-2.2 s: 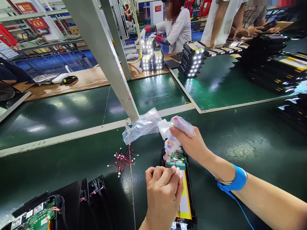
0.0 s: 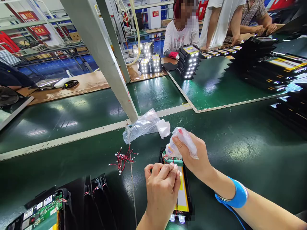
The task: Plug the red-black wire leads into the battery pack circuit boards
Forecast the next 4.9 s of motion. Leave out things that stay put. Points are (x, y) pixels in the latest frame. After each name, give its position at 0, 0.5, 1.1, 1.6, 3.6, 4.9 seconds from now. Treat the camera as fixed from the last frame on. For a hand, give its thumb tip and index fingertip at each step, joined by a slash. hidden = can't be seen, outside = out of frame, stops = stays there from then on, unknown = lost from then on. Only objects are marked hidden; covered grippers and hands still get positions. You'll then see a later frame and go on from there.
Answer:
glue bottle wrapped in clear plastic: (181, 141) (177, 137) (153, 153) (235, 113) hidden (185, 145)
black battery pack with lit LEDs: (177, 185) (176, 186) (176, 190) (176, 189) (210, 163) hidden
left hand: (178, 171)/(181, 169) (177, 172)/(181, 171) (177, 173)/(182, 171) (176, 174)/(181, 174) (198, 183)/(183, 160) unknown
right hand: (174, 139)/(181, 147) (172, 133)/(177, 141) (155, 152)/(157, 154) (221, 114)/(216, 109) (225, 166)/(210, 158) unknown

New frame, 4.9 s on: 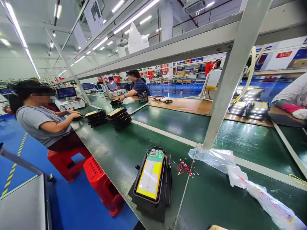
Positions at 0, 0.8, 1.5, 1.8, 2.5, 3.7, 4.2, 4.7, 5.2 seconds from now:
black battery pack with green circuit board: (151, 175) (151, 175) (157, 181) (158, 181) outside outside stops
black battery pack with green circuit board: hidden hidden hidden hidden (153, 177) (130, 163) (134, 166) stops
black battery pack with green circuit board: hidden hidden hidden hidden hidden (155, 180) (155, 180) (157, 188) (168, 198)

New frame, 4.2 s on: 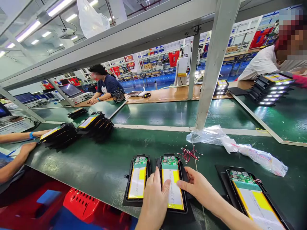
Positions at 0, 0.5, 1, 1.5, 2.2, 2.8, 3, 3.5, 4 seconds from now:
black battery pack with green circuit board: (172, 183) (182, 192) (194, 196) (205, 199) (209, 201) stops
red-black wire lead: hidden hidden hidden hidden (196, 151) (233, 162) (236, 165) (263, 185) (269, 201)
left hand: (166, 178)/(158, 167) (175, 182)/(168, 169) (168, 183)/(161, 170) (170, 181)/(163, 164) (183, 183)/(185, 181) (236, 173)/(234, 176) (235, 174)/(234, 179) (261, 187)/(259, 192) (267, 199)/(270, 210)
right hand: (177, 180)/(179, 177) (186, 185)/(180, 177) unknown

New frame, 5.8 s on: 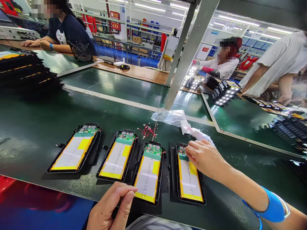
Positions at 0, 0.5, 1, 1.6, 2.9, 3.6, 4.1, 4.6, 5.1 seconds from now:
right hand: (189, 152)/(190, 157) (188, 151)/(190, 158) (194, 156)/(188, 149) (196, 164)/(189, 158) (194, 162)/(185, 157) (196, 135)/(191, 136) (187, 133)/(183, 132) (196, 163)/(193, 160) (189, 164)/(183, 160)

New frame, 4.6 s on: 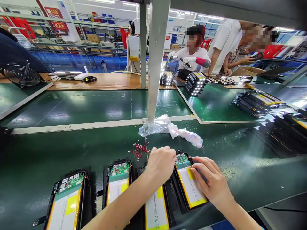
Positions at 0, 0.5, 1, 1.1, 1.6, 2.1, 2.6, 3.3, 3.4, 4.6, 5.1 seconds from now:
black battery pack with green circuit board: (189, 181) (188, 182) (184, 178) (183, 177) (185, 174) (204, 172) (208, 173) stops
red-black wire lead: hidden hidden hidden hidden hidden hidden (128, 154) (128, 149) (128, 152) (152, 182) (151, 189)
small blue-gray pry tool: hidden hidden hidden hidden hidden hidden (157, 165) (163, 168) (165, 166) (162, 175) (165, 177)
left hand: (174, 156)/(174, 163) (181, 158)/(179, 160) (147, 144)/(146, 147) (140, 142)/(139, 144) (146, 125)/(144, 124) (130, 124)/(131, 124) (126, 153)/(129, 157) (120, 151)/(126, 150) (119, 153)/(126, 153) (149, 182)/(151, 183) (148, 189)/(151, 189)
right hand: (194, 171)/(191, 168) (188, 174)/(183, 171) (180, 190)/(177, 169) (181, 189)/(176, 169) (183, 185)/(177, 165) (202, 179)/(198, 165) (159, 170)/(158, 169) (167, 172)/(163, 171) (168, 170)/(164, 169) (154, 183)/(156, 188) (153, 185)/(155, 186)

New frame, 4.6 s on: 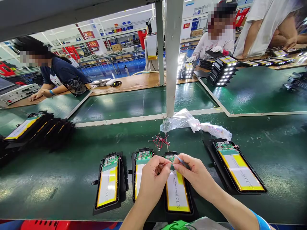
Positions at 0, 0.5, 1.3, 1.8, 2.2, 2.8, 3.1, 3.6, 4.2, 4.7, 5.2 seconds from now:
red-black wire lead: (172, 165) (171, 170) (166, 174) (166, 174) (173, 165) (174, 164) stops
small blue-gray pry tool: (181, 160) (184, 161) (179, 170) (174, 167) (177, 160) (176, 164) (176, 164) (182, 164) hidden hidden hidden
left hand: (169, 165)/(171, 166) (169, 170)/(171, 171) (166, 174)/(163, 166) (164, 172)/(165, 167) (154, 174)/(158, 173) (154, 177)/(159, 175) (156, 174)/(162, 172) (172, 164)/(174, 167) (169, 164)/(172, 168) stops
right hand: (173, 165)/(176, 170) (173, 166)/(175, 168) (169, 173)/(171, 178) (168, 172)/(170, 177) (175, 162)/(178, 165) (177, 163)/(177, 166) (176, 163)/(176, 166) (186, 165)/(185, 167) (179, 163)/(177, 167) (178, 165)/(179, 172) (179, 166)/(179, 171)

